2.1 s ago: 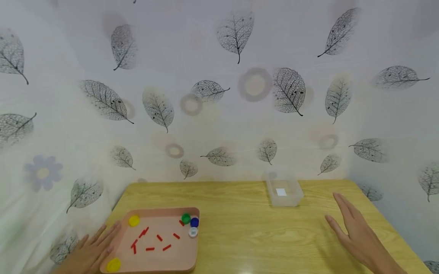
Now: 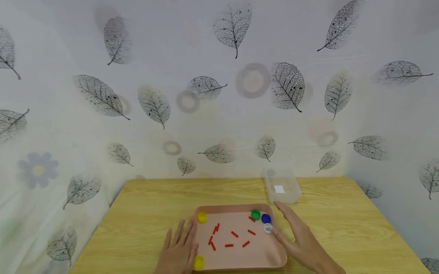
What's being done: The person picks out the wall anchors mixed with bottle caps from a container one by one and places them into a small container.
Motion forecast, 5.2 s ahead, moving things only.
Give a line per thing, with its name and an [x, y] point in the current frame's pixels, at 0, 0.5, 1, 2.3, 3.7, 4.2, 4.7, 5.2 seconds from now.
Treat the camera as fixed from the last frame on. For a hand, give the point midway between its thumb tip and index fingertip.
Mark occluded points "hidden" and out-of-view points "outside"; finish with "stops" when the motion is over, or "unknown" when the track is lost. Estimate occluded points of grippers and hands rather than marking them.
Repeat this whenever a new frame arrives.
red wall anchor: [246, 244] [246, 244] [246, 244] [256, 243] [278, 201] [288, 188] [293, 182] [287, 183]
left hand: [198, 235] [208, 235] unknown
right hand: [272, 215] [263, 227] [260, 238] [259, 246] [280, 205] [291, 193] [294, 187] [289, 186]

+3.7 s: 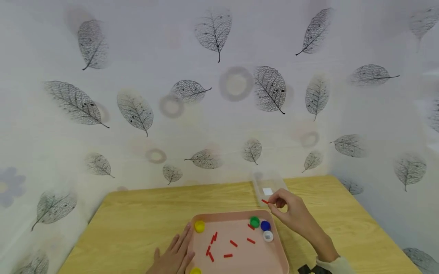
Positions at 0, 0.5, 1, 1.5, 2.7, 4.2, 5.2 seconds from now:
red wall anchor: [265, 202] [275, 188] [280, 183] [274, 183] hidden hidden hidden
right hand: [268, 206] [279, 194] [281, 188] [276, 187] [274, 189] [264, 217] [252, 233]

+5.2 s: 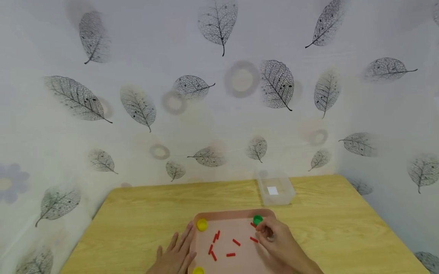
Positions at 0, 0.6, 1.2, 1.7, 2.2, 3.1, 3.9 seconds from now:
red wall anchor: [254, 240] [253, 240] [252, 241] [253, 237] [259, 230] [272, 207] [276, 191]
right hand: [257, 234] [254, 246] [254, 245] [257, 241] [260, 231] [277, 213] [281, 196]

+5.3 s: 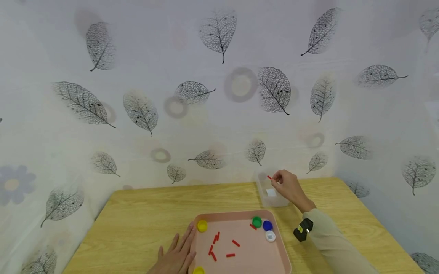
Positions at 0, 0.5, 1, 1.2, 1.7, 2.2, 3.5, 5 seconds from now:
red wall anchor: [270, 178] [269, 179] [264, 192] stops
right hand: [273, 181] [273, 182] [273, 182] [273, 182] [275, 187] [274, 195] [240, 237] [231, 258]

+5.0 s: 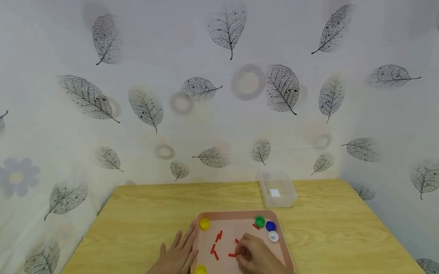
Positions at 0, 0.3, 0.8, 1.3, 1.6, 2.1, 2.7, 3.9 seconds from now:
red wall anchor: [233, 255] [233, 256] [232, 252] [237, 243] [244, 234] [250, 223] [263, 204] [279, 186]
right hand: [233, 258] [234, 258] [234, 255] [243, 246] [249, 238] [254, 228] [268, 208] [284, 191]

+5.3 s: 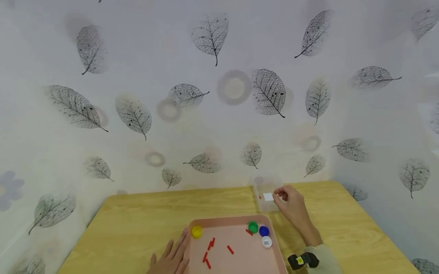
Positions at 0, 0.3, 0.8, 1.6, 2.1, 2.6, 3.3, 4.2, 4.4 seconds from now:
red wall anchor: [230, 250] [230, 250] [230, 250] [230, 250] [230, 250] [230, 250] [229, 250] [234, 247] [237, 243]
right hand: [275, 195] [271, 196] [261, 208] [245, 231] [237, 244] [232, 251] [232, 254] [238, 250] [242, 247]

